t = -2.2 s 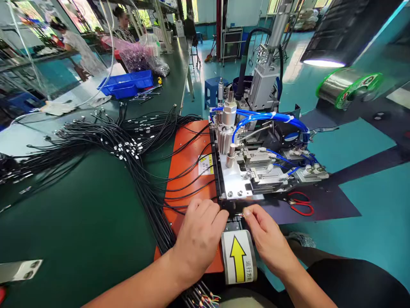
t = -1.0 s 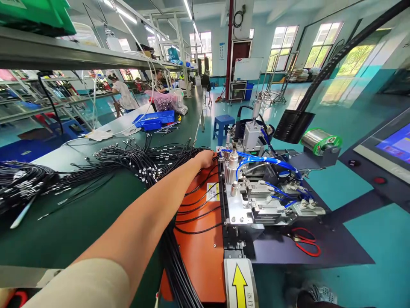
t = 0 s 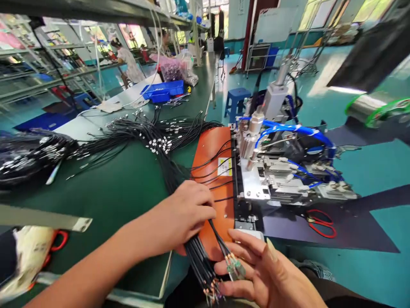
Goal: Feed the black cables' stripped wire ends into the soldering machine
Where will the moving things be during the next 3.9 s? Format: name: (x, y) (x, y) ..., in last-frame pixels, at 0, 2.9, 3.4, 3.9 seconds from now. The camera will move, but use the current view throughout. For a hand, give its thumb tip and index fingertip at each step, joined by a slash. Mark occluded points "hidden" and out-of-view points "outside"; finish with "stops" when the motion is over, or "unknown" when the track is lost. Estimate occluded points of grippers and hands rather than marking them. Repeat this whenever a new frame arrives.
small bunch of black cables: (192, 197) (205, 201) stops
left hand: (207, 218)/(217, 222) (243, 244)/(236, 248) (242, 249)/(239, 247) (246, 249)/(232, 249)

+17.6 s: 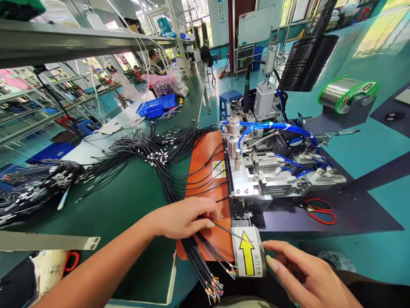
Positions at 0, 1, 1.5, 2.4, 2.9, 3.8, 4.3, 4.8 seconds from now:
black cable with stripped ends: (187, 204) (198, 200) (197, 201) (197, 203) (196, 203) (196, 202) (195, 206) (195, 206)
left hand: (213, 226)/(217, 226) (246, 218)/(248, 224) (245, 217)/(246, 224) (246, 221)/(243, 229) (246, 220)/(243, 228) (246, 220)/(246, 227) (235, 221)/(246, 216) (234, 219)/(245, 215)
right hand: (273, 261)/(260, 249) (266, 229)/(262, 215) (262, 227)/(258, 216) (266, 237)/(264, 213) (258, 227)/(253, 220) (256, 210)/(258, 223) (255, 212)/(255, 221) (255, 210)/(254, 218)

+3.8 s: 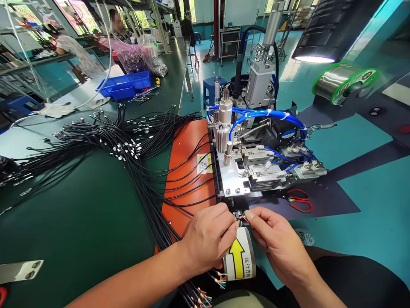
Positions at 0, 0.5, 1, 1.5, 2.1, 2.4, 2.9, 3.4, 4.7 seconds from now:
left hand: (236, 223)/(235, 229) (223, 225)/(236, 218) (223, 222)/(234, 216) (223, 222)/(234, 216) (222, 222)/(234, 215) (223, 222)/(234, 215) (224, 222)/(233, 215) (225, 223)/(233, 215) (216, 231)/(224, 221)
right hand: (247, 211)/(247, 224) (245, 212)/(243, 221) (244, 209)/(242, 216) (244, 209)/(243, 216) (244, 208)/(242, 216) (243, 208)/(243, 212) (244, 214)/(243, 222) (244, 213)/(245, 223) (219, 281)/(212, 275)

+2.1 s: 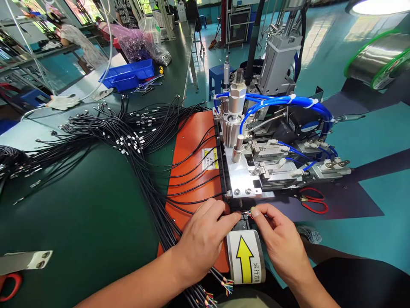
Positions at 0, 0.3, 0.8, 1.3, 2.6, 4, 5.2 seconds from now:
black cable with stripped ends: hidden hidden hidden hidden hidden (167, 215) (181, 206)
left hand: (229, 223)/(242, 216) (230, 224)/(241, 216) (231, 224)/(240, 216) (231, 225)/(241, 216) (222, 233)/(230, 221) (227, 255)/(221, 259) (247, 226)/(245, 228)
right hand: (253, 209)/(250, 216) (252, 208)/(251, 212) (254, 216)/(251, 223) (253, 214)/(253, 224) (225, 286)/(217, 280) (274, 262)/(271, 269) (272, 233)/(265, 217)

